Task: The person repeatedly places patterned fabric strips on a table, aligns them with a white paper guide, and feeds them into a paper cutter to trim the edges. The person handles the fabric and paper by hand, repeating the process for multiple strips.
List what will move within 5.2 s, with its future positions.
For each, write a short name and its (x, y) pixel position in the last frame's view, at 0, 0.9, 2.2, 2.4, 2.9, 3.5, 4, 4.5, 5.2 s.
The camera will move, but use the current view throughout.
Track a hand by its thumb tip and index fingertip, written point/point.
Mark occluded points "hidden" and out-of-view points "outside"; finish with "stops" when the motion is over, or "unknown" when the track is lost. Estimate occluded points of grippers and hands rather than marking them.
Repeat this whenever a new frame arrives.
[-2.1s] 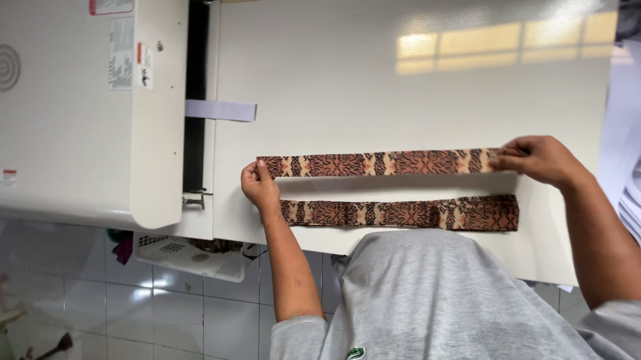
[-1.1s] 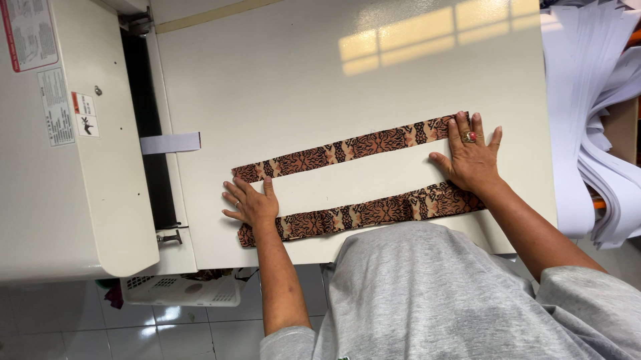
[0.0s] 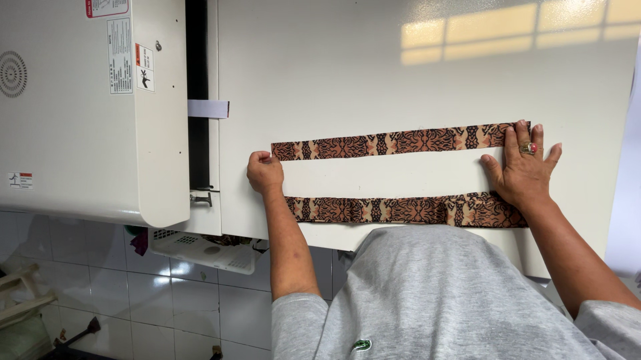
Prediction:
brown patterned fabric strip: (399, 142) (388, 142) (388, 142) (388, 142) (388, 142) (388, 142) (388, 142) (388, 142) (387, 128)
white paper strip: hidden hidden (398, 203) (374, 208) (390, 164) (390, 144) stops
left hand: (272, 159)/(268, 157) (268, 178)/(262, 176) (413, 240)/(439, 197) (334, 187)/(345, 183) (267, 167)/(269, 167) (269, 154)/(266, 158) (269, 152)/(266, 157) (272, 152)/(268, 158) (304, 152)/(286, 145)
right hand: (483, 158)/(511, 129) (622, 168)/outside (446, 219)/(432, 205) (447, 246)/(437, 223) (501, 167)/(503, 162) (496, 134)/(504, 127) (497, 136)/(508, 129) (498, 136)/(510, 128) (502, 127)/(516, 123)

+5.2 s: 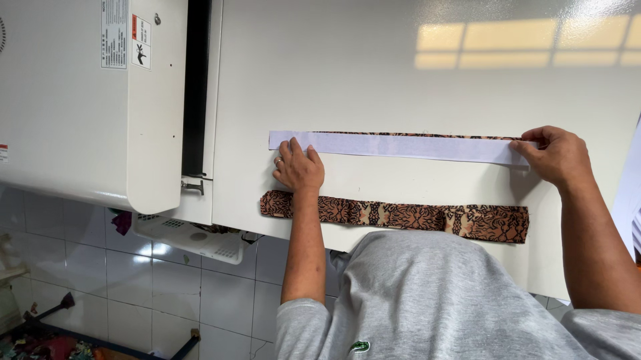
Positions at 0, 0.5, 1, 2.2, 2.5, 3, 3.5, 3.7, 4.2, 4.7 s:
brown patterned fabric strip: (399, 134) (362, 126) (317, 104) (259, 101) (248, 103) (254, 101) hidden hidden hidden hidden
white paper strip: (401, 146) (366, 138) (320, 119) (257, 112) (252, 113) (258, 114) (248, 113) (243, 111) (236, 107) (228, 105)
left hand: (311, 149)/(293, 140) (287, 137)/(267, 131) (236, 109)/(217, 110) (254, 130)/(246, 132) (249, 138)/(253, 139) (226, 116)/(228, 116) (234, 114)/(234, 117) (232, 114)/(233, 117) stops
right hand: (513, 146)/(527, 143) (454, 162)/(476, 132) (430, 137)/(450, 109) (341, 118)/(348, 94) (335, 120)/(344, 114) (320, 112)/(332, 112) (323, 115)/(332, 111) (326, 114)/(333, 109) (318, 106)/(326, 102) (315, 102)/(321, 99)

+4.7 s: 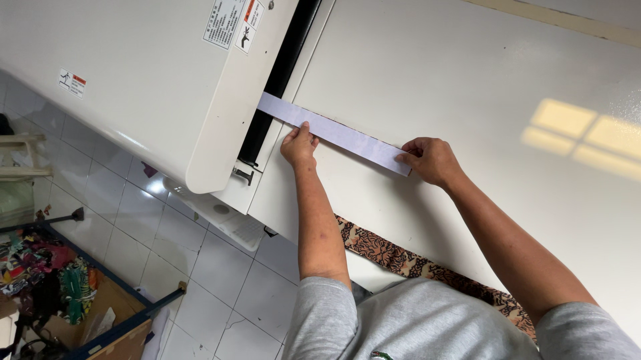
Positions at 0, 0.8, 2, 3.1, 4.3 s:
white paper strip: (306, 119) (307, 115) (305, 150) stops
left hand: (306, 123)/(304, 127) (324, 134)/(305, 133) (313, 228)/(305, 226) (310, 228)/(307, 225) (309, 246)/(309, 237)
right hand: (399, 157)/(404, 154) (391, 155)/(401, 146) (584, 276)/(589, 282) (581, 276)/(583, 283) (577, 280)/(579, 282)

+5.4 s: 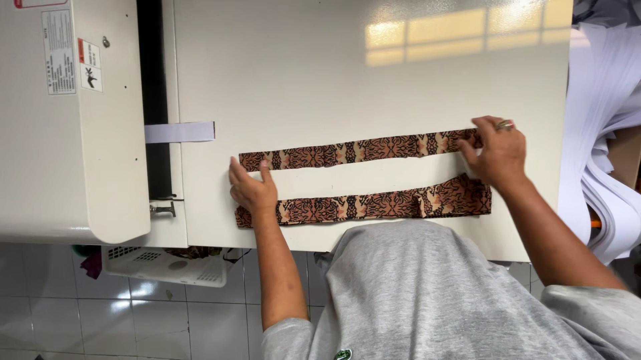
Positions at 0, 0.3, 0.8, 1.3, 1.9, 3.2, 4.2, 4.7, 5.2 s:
white paper strip: hidden hidden hidden hidden hidden (386, 233) (360, 152) (353, 151) (351, 152)
left hand: (264, 162)/(236, 159) (295, 163)/(260, 156) (290, 165)/(257, 159) (289, 182)/(259, 174) (358, 298)/(379, 248) (380, 281)/(400, 208) (247, 165)/(243, 167) (241, 165)/(239, 169) (240, 166)/(231, 168)
right hand: (459, 145)/(476, 123) (428, 174)/(449, 139) (451, 159)/(469, 131) (565, 146)/(583, 150) (585, 141)/(591, 138) (437, 237)/(423, 234) (444, 139)/(449, 134) (437, 136)/(451, 133) (435, 139)/(456, 131)

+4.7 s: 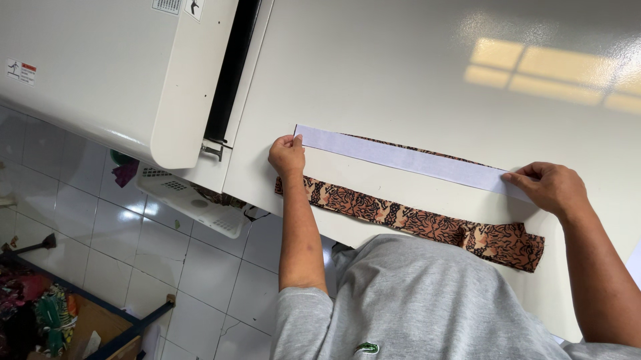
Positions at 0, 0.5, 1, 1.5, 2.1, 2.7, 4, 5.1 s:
brown patterned fabric strip: (415, 149) (415, 149) (400, 144) (347, 119) (314, 96) (302, 89) (292, 82) (303, 107)
white paper strip: (413, 162) (410, 163) (395, 155) (343, 131) (315, 105) (297, 94) (285, 86) (270, 79)
left hand: (299, 136)/(295, 140) (297, 137)/(288, 136) (336, 139)/(311, 128) (284, 101)/(262, 98) (260, 78)/(240, 82) (279, 109)/(285, 119) (289, 97)/(288, 104) (287, 96)/(287, 101)
right hand: (504, 179)/(519, 181) (502, 181)/(525, 181) (487, 188)/(501, 181) (430, 162)/(435, 160) (401, 135)/(407, 133) (391, 126)/(397, 123) (370, 115)/(375, 113) (357, 112)/(363, 108)

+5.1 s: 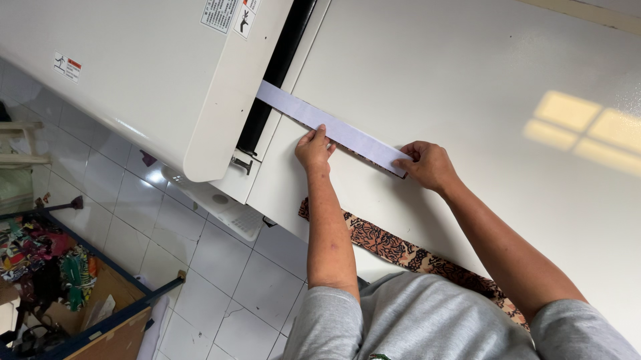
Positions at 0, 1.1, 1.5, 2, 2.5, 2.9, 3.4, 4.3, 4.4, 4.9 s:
brown patterned fabric strip: (339, 146) (316, 104) (311, 102) (376, 149) (366, 151) (339, 149) stops
white paper strip: (309, 115) (306, 111) (303, 109) (306, 112) (303, 119) (297, 128) stops
left hand: (323, 127)/(321, 130) (326, 126)/(325, 128) (326, 125)/(324, 127) (325, 125)/(323, 129) (331, 135)/(328, 138) (335, 179)/(322, 176) (306, 222)/(294, 222) (304, 222)/(301, 216) stops
right hand: (396, 163)/(402, 158) (380, 154)/(391, 143) (375, 149)/(386, 139) (388, 151)/(400, 141) (585, 232)/(594, 232) (601, 260)/(608, 263) (604, 259)/(607, 264) (596, 244)/(597, 242) (589, 243)/(591, 241) (594, 249)/(600, 248)

